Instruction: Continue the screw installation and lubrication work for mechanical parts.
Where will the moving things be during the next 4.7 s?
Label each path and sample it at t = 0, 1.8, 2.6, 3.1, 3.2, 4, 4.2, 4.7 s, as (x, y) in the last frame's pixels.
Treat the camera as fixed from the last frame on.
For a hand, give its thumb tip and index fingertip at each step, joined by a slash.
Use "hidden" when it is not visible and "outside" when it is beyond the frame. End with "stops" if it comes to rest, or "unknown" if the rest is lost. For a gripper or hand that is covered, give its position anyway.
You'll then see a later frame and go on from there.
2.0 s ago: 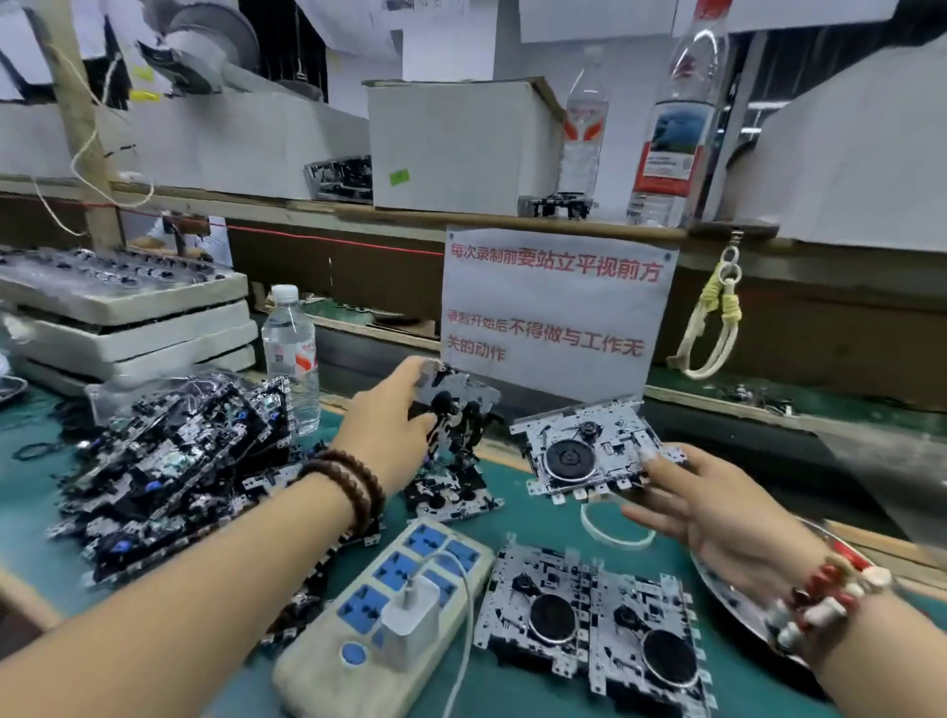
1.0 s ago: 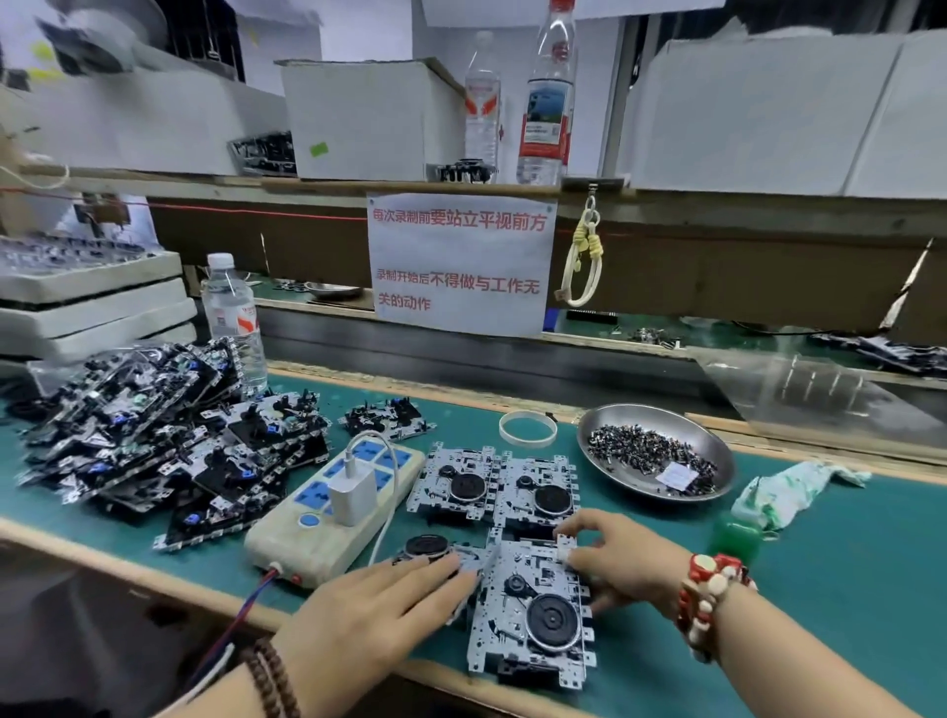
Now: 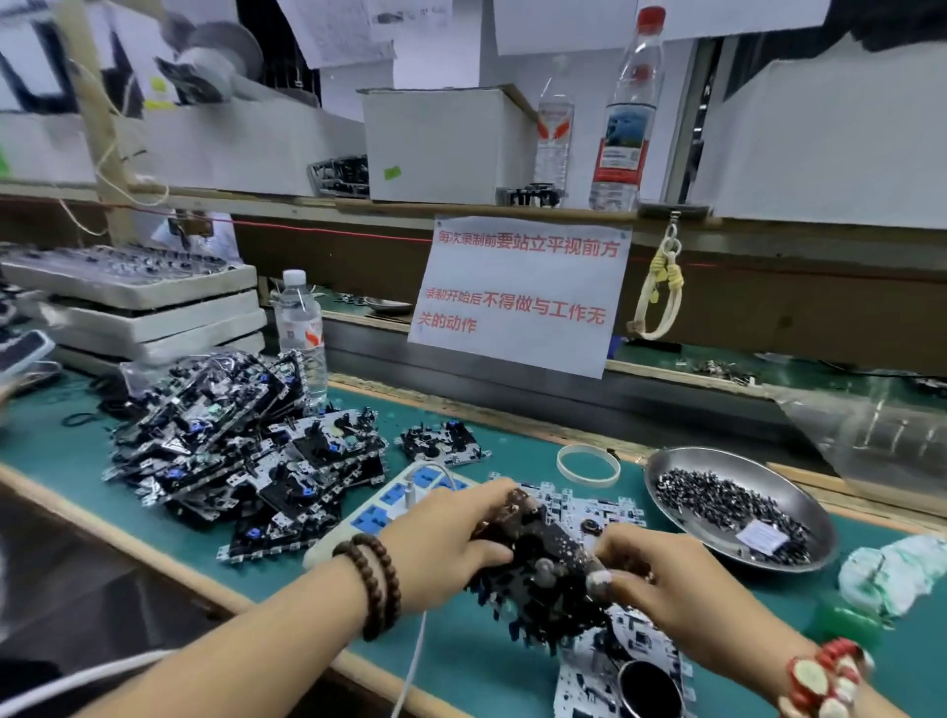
metal cassette mechanism with black flywheel: (621, 674) (621, 674) (602, 626) (586, 590) (583, 580) hidden hidden hidden
metal cassette mechanism with black flywheel: (537, 571) (496, 631) (514, 616) (478, 586) (476, 577) hidden hidden hidden
metal cassette mechanism with black flywheel: (441, 443) (441, 443) (441, 443) (441, 443) (441, 443) (441, 443) (441, 443) (459, 431)
left hand: (514, 539)/(533, 492) (487, 569)/(478, 581) (535, 545)/(549, 492) (568, 664)/(544, 638) (573, 664)/(563, 610) (457, 448)/(453, 396) (440, 433)/(433, 408) (453, 469)/(449, 405)
right hand: (578, 573)/(598, 592) (490, 672)/(488, 602) (632, 630)/(650, 599) (614, 588)/(621, 555) (612, 566)/(618, 524) (489, 488)/(501, 406) (483, 474)/(482, 423) (482, 448)/(467, 428)

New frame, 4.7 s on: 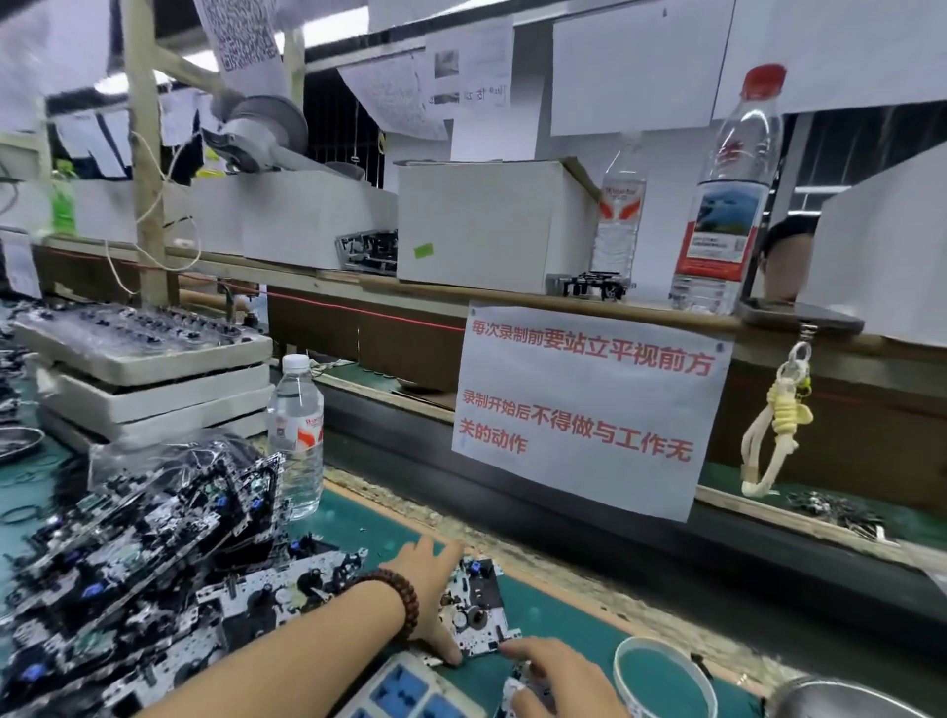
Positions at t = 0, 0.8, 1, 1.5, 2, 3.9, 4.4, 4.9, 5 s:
metal cassette mechanism with black flywheel: (471, 607) (554, 507) (595, 552) (611, 621) outside hidden outside stops
metal cassette mechanism with black flywheel: (296, 585) hidden hidden hidden (301, 603) outside outside outside outside
left hand: (458, 661)/(465, 545) (543, 479)/(571, 538) (581, 508)/(641, 587) (567, 542)/(562, 577) (309, 633)/(313, 534) (719, 671)/(773, 712) unknown
right hand: (501, 661)/(482, 614) (591, 559)/(656, 472) (538, 667)/(641, 451) (528, 657)/(624, 461) (504, 697)/(496, 624) outside/(713, 544) outside/(723, 552) outside/(668, 611) outside/(722, 572)

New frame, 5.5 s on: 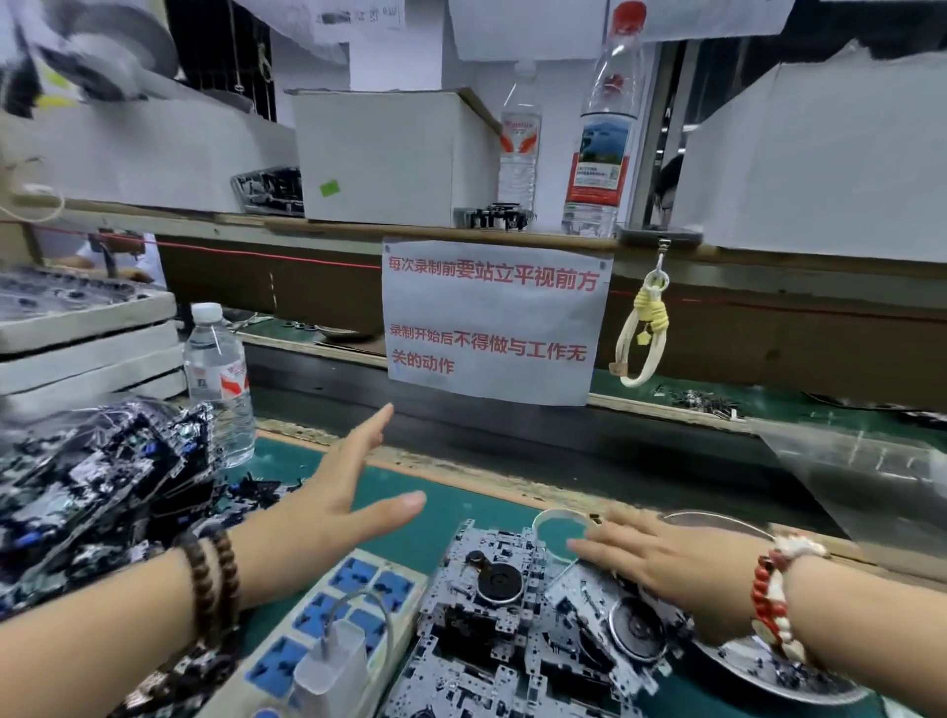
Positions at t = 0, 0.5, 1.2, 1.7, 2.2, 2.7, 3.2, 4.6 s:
metal cassette mechanism with black flywheel: (618, 619) (591, 602) stops
metal cassette mechanism with black flywheel: (252, 506) (252, 506) (219, 535) (297, 487) (480, 660) outside outside outside
left hand: (424, 486)/(397, 397) (290, 534)/(282, 462) (300, 540)/(271, 443) (443, 409)/(364, 364) (453, 551)/(447, 568) (428, 625)/(440, 607) outside outside/(257, 562)
right hand: (669, 605)/(555, 520) (685, 592)/(549, 546) (474, 584)/(406, 537) (365, 556)/(368, 466) (542, 630)/(548, 591) (525, 701)/(525, 642) outside/(511, 707) outside/(402, 669)

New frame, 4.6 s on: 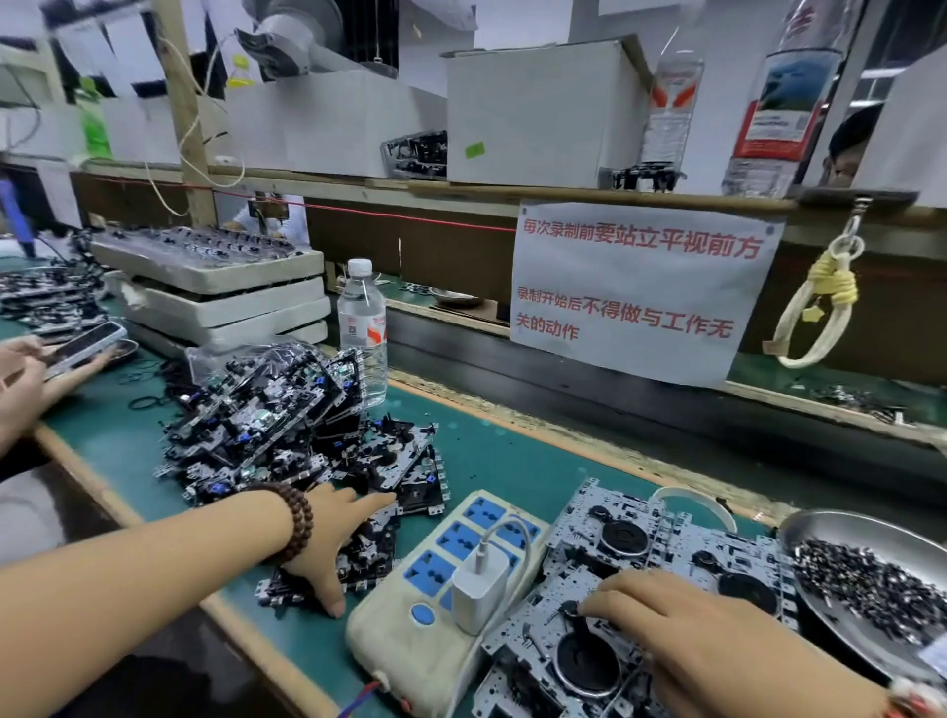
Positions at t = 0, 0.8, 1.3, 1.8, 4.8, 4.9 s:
metal cassette mechanism with black flywheel: (577, 637) (570, 667) stops
metal cassette mechanism with black flywheel: (329, 563) (543, 446) outside outside hidden outside
left hand: (343, 611)/(398, 487) (561, 373)/(576, 421) unknown
right hand: (675, 666)/(544, 595) (643, 600)/(634, 406) outside/(747, 512) outside (935, 606)/(881, 584) (942, 624)/(896, 600)

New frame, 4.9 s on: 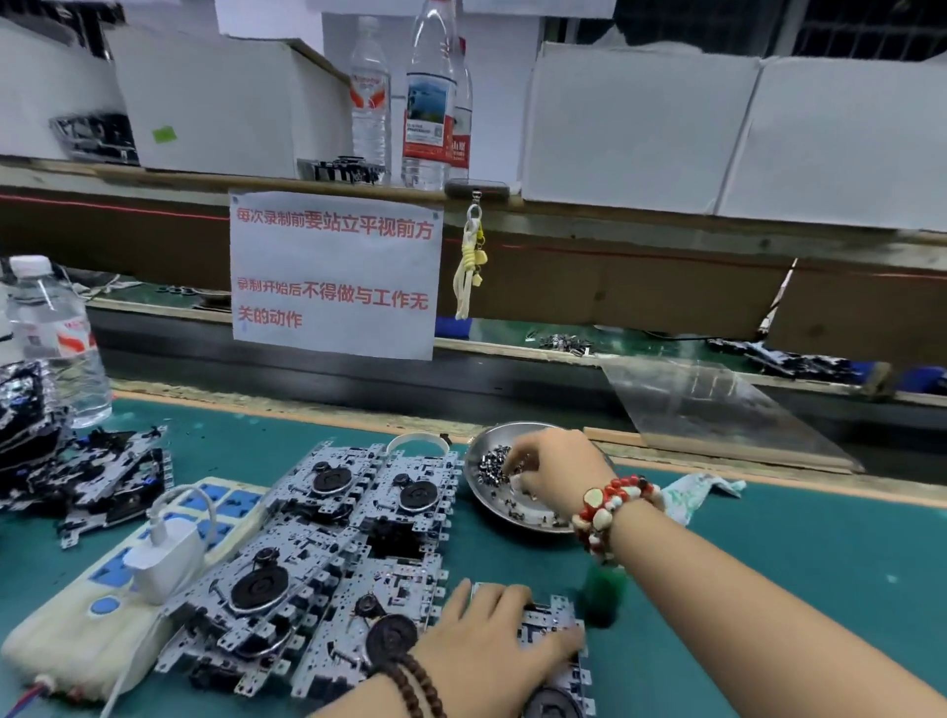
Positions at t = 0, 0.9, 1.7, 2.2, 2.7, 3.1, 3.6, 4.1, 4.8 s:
metal cassette mechanism with black flywheel: (540, 659) (575, 708) (594, 707) (595, 706) (589, 707) (587, 707) (597, 713) (596, 702) (597, 705)
left hand: (573, 660)/(558, 591) (595, 642)/(590, 580) (602, 621)/(610, 635) (601, 621)/(609, 632) (595, 616)/(600, 637) (598, 612)/(596, 634) (597, 607)/(594, 623) (600, 609)/(595, 625) (620, 626)/(611, 595)
right hand: (515, 471)/(499, 465) (611, 638)/(612, 629) (601, 647)/(608, 656) (597, 627)/(608, 640) (602, 622)/(606, 636) (603, 624)/(604, 638) (601, 633)/(603, 638) (598, 645)/(597, 641) (599, 648)/(602, 639)

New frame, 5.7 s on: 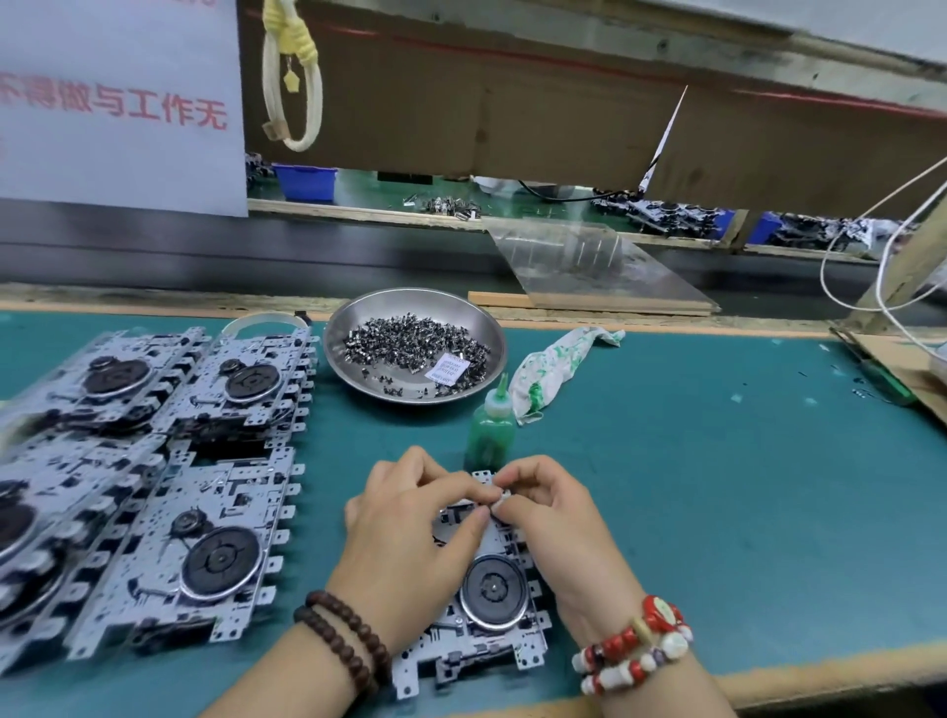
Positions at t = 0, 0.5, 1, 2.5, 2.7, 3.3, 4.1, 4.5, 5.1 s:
left hand: (500, 506)/(517, 506) (496, 507)/(509, 495) (495, 514)/(506, 499) (494, 524)/(505, 490) (492, 521)/(494, 493) (489, 513)/(505, 504) (483, 506)/(508, 491) (473, 525)/(506, 517) (470, 530)/(509, 516)
right hand: (488, 501)/(487, 485) (490, 501)/(486, 483) (491, 500)/(486, 480) (491, 506)/(486, 476) (492, 506)/(488, 475) (493, 503)/(489, 473) (489, 498)/(486, 471) (514, 502)/(516, 479) (506, 501)/(521, 502)

